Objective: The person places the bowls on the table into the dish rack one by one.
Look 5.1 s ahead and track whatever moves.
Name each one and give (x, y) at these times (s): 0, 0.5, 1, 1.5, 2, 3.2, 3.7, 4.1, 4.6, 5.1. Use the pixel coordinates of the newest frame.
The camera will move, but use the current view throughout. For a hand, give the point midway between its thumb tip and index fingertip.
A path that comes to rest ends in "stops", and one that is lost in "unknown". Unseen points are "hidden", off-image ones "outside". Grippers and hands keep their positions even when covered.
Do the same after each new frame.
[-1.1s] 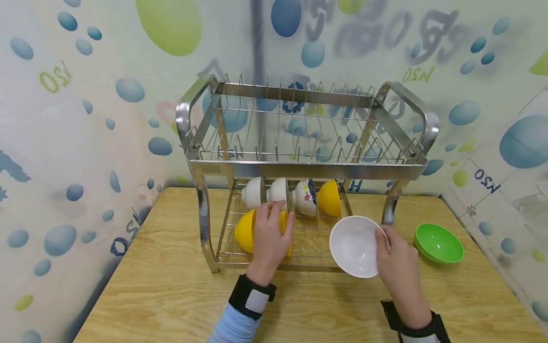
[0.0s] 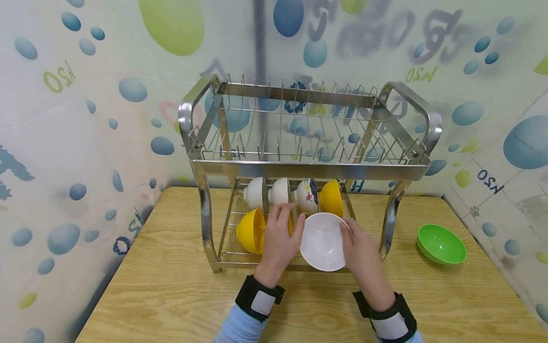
plain white bowl: (325, 242) (320, 241) (317, 242) (317, 243) (316, 244) (304, 232) (303, 231) (303, 231) (304, 229) (312, 227)
left hand: (296, 211) (300, 215) (301, 217) (302, 219) (302, 219) (285, 212) (283, 211) (283, 212) (284, 211) (298, 210)
right hand: (336, 224) (329, 223) (326, 223) (326, 224) (326, 224) (358, 238) (380, 243) stops

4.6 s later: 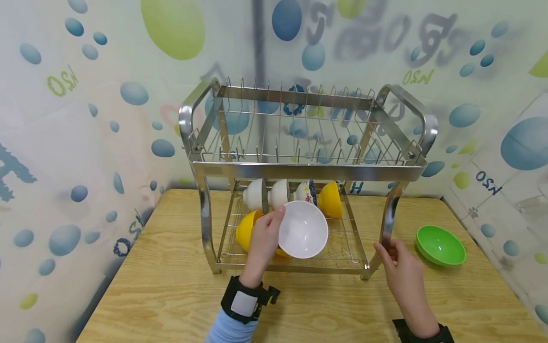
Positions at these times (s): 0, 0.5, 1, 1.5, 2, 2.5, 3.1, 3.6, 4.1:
plain white bowl: (302, 230) (310, 228) (314, 223) (315, 221) (316, 223) (316, 225) (315, 227) stops
left hand: (283, 212) (296, 211) (313, 213) (315, 214) (315, 218) (314, 221) stops

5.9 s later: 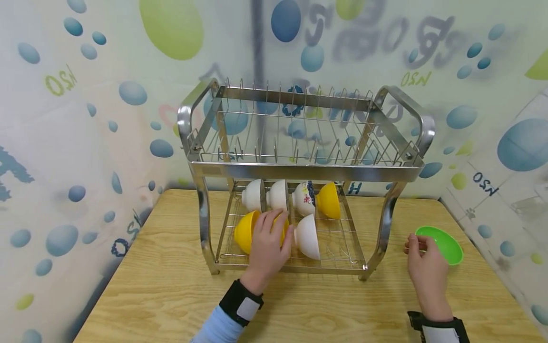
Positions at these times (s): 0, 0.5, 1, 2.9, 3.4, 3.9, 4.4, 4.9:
left hand: (286, 221) (278, 220) (267, 222) (243, 219) (243, 217) (245, 212) (248, 207) (254, 204)
right hand: (408, 236) (424, 244) (443, 250) unknown

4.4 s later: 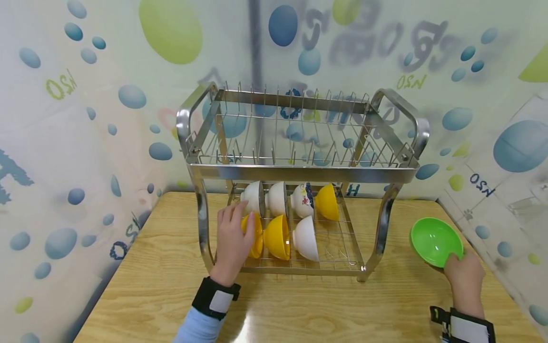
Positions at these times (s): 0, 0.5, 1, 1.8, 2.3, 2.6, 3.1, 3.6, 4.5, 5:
green bowl: (437, 242) (434, 243) (433, 249) (408, 248) (372, 244) (353, 242) (331, 239) (319, 241) (317, 242) (311, 235)
left hand: (246, 209) (253, 206) (266, 205) (277, 205) (283, 205) (289, 206) (298, 210) (300, 215) (301, 223) (293, 218)
right hand: (454, 256) (453, 251) (454, 249) (424, 242) (384, 233) (365, 232) (343, 229) (330, 228) (329, 229) (337, 226)

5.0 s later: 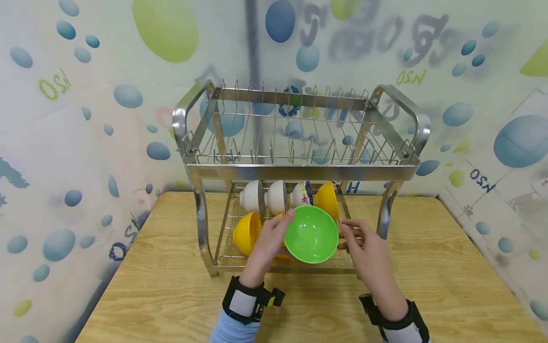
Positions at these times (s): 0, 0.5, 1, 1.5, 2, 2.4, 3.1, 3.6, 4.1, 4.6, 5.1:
green bowl: (311, 234) (302, 228) (298, 226) (294, 224) (295, 224) (314, 228) (335, 219) (349, 220) (351, 220) (349, 222) (345, 223)
left hand: (292, 217) (283, 214) (280, 213) (275, 211) (277, 209) (293, 208) (332, 213) (345, 214) (346, 216) (343, 220) (339, 222)
right hand: (337, 224) (366, 231) (385, 239) (373, 248) stops

